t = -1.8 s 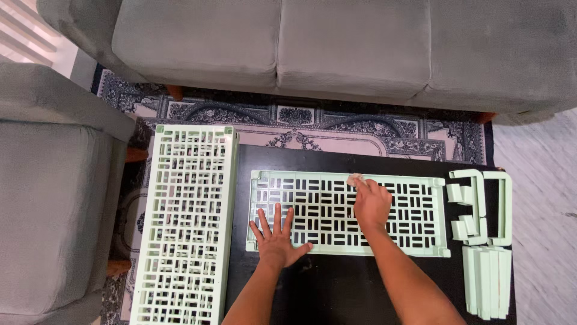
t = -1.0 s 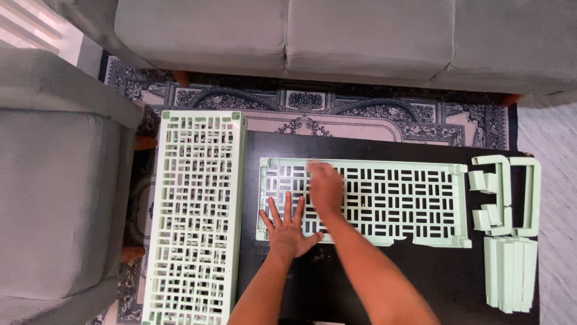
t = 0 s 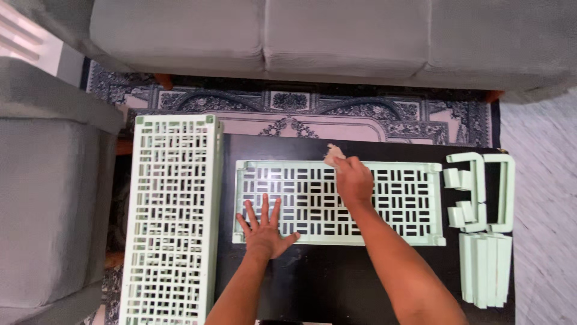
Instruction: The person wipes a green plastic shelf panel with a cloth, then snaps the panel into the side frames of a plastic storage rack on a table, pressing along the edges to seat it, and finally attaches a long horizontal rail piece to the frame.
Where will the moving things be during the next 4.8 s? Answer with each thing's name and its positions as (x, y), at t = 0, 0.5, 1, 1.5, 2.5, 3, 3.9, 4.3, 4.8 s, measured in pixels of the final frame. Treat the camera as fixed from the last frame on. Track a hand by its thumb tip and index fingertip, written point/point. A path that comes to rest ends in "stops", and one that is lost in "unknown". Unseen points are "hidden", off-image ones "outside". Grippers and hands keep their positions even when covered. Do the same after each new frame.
small beige cloth: (334, 155) (410, 157) (283, 155) (266, 169) (252, 172) (251, 170) (254, 170) (253, 162) (270, 162)
right hand: (339, 168)/(335, 159) (406, 168)/(409, 158) (282, 175)/(277, 165) (272, 179)/(265, 169) (250, 184)/(251, 178) (257, 179)/(255, 165) (257, 180)/(254, 167) (265, 171)/(253, 159) (275, 168)/(265, 159)

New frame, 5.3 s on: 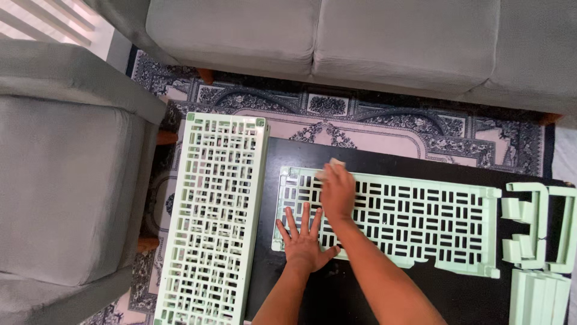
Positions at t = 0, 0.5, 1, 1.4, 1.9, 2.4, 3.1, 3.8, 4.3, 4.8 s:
small beige cloth: (330, 169) (276, 168) (288, 164) (287, 173) (291, 173) (298, 174) (376, 179) (419, 187) (425, 183) (466, 187)
left hand: (338, 252)/(318, 208) (335, 246)/(316, 209) (337, 249)/(318, 210) (337, 250)/(318, 212) (338, 251)/(317, 211) (340, 250)/(316, 210) (348, 248)/(324, 208) (345, 253)/(322, 212) (415, 247)/(391, 198) (419, 250)/(393, 199)
right hand: (327, 180)/(327, 167) (280, 174)/(272, 163) (294, 180)/(292, 166) (293, 183)/(289, 178) (292, 179)/(292, 171) (301, 185)/(300, 176) (386, 192)/(381, 179) (423, 202)/(420, 187) (426, 192)/(418, 182) (483, 202)/(467, 186)

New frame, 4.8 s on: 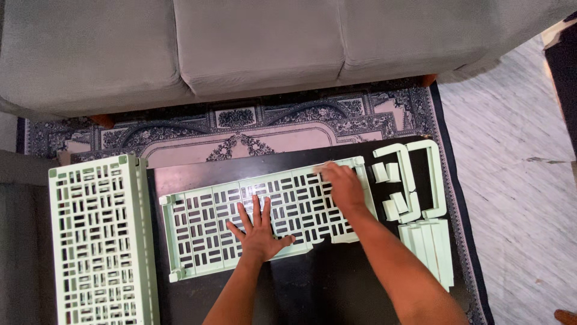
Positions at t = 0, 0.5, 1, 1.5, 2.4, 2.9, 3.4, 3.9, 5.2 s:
small beige cloth: (322, 170) (294, 176) (340, 158) (323, 161) (246, 177) (186, 191) (158, 221) (152, 213) (146, 222)
left hand: (295, 239)/(266, 198) (295, 238)/(267, 197) (296, 237)/(267, 195) (294, 238)/(266, 197) (175, 267)/(148, 262) (169, 268)/(156, 255) (172, 269)/(156, 256) (174, 268)/(161, 254) (177, 269)/(162, 254)
right hand: (339, 179)/(321, 169) (300, 181)/(291, 173) (343, 172)/(341, 156) (329, 171)/(316, 162) (251, 181)/(243, 172) (189, 196)/(181, 188) (164, 230)/(153, 216) (156, 219)/(150, 209) (154, 228)/(149, 218)

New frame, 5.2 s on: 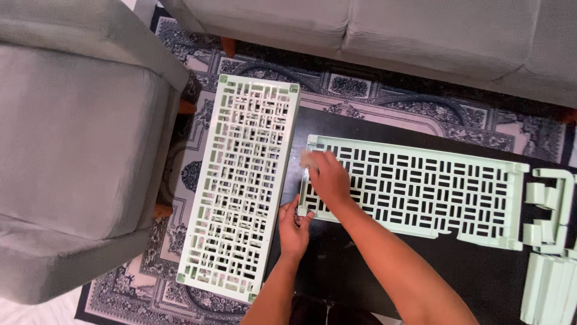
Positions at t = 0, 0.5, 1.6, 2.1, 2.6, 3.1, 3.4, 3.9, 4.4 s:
small beige cloth: (307, 160) (302, 193) (310, 197) (308, 198) (314, 194) (313, 191) (310, 181) (311, 184) (313, 165)
right hand: (313, 168)/(311, 158) (310, 198)/(300, 189) (320, 199)/(312, 189) (318, 200)/(310, 192) (319, 205)/(314, 193) (316, 196)/(313, 191) (313, 198)/(308, 186) (313, 194)/(310, 184) (313, 181)/(310, 174)

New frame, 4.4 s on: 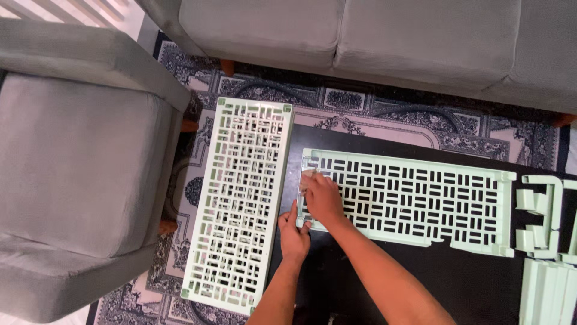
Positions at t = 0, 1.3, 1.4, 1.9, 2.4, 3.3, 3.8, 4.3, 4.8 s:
small beige cloth: (307, 179) (308, 167) (305, 168) (302, 167) (307, 167) (309, 165) (317, 157) (311, 179) (297, 214)
left hand: (308, 223)/(295, 200) (309, 223)/(297, 200) (310, 223)/(296, 200) (309, 223)/(295, 201) (309, 222)/(296, 198) (310, 224)/(297, 201) (309, 224)/(296, 200) (309, 223)/(294, 202) (293, 216)/(293, 202)
right hand: (308, 194)/(305, 188) (308, 173)/(307, 165) (309, 177)/(305, 165) (302, 166)/(305, 163) (309, 163)/(316, 157) (311, 163)/(313, 161) (316, 154)/(321, 151) (306, 194)/(302, 188) (304, 226)/(298, 221)

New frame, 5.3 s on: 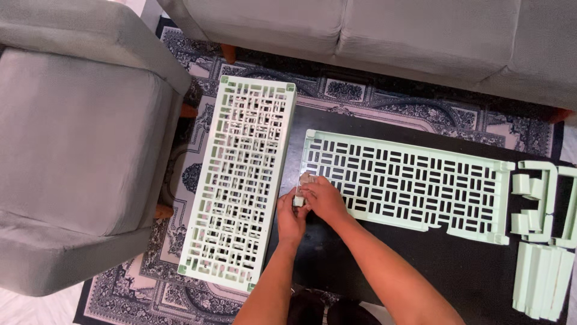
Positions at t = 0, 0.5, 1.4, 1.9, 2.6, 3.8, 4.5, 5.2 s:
small beige cloth: (307, 181) (324, 150) (309, 142) (315, 143) (316, 140) (312, 154) (313, 173) (309, 165)
right hand: (305, 194)/(303, 188) (312, 158)/(316, 150) (305, 153)/(305, 141) (313, 145)/(313, 140) (318, 150)/(318, 137) (312, 173)/(310, 160) (314, 187)/(308, 173) (311, 185)/(304, 171)

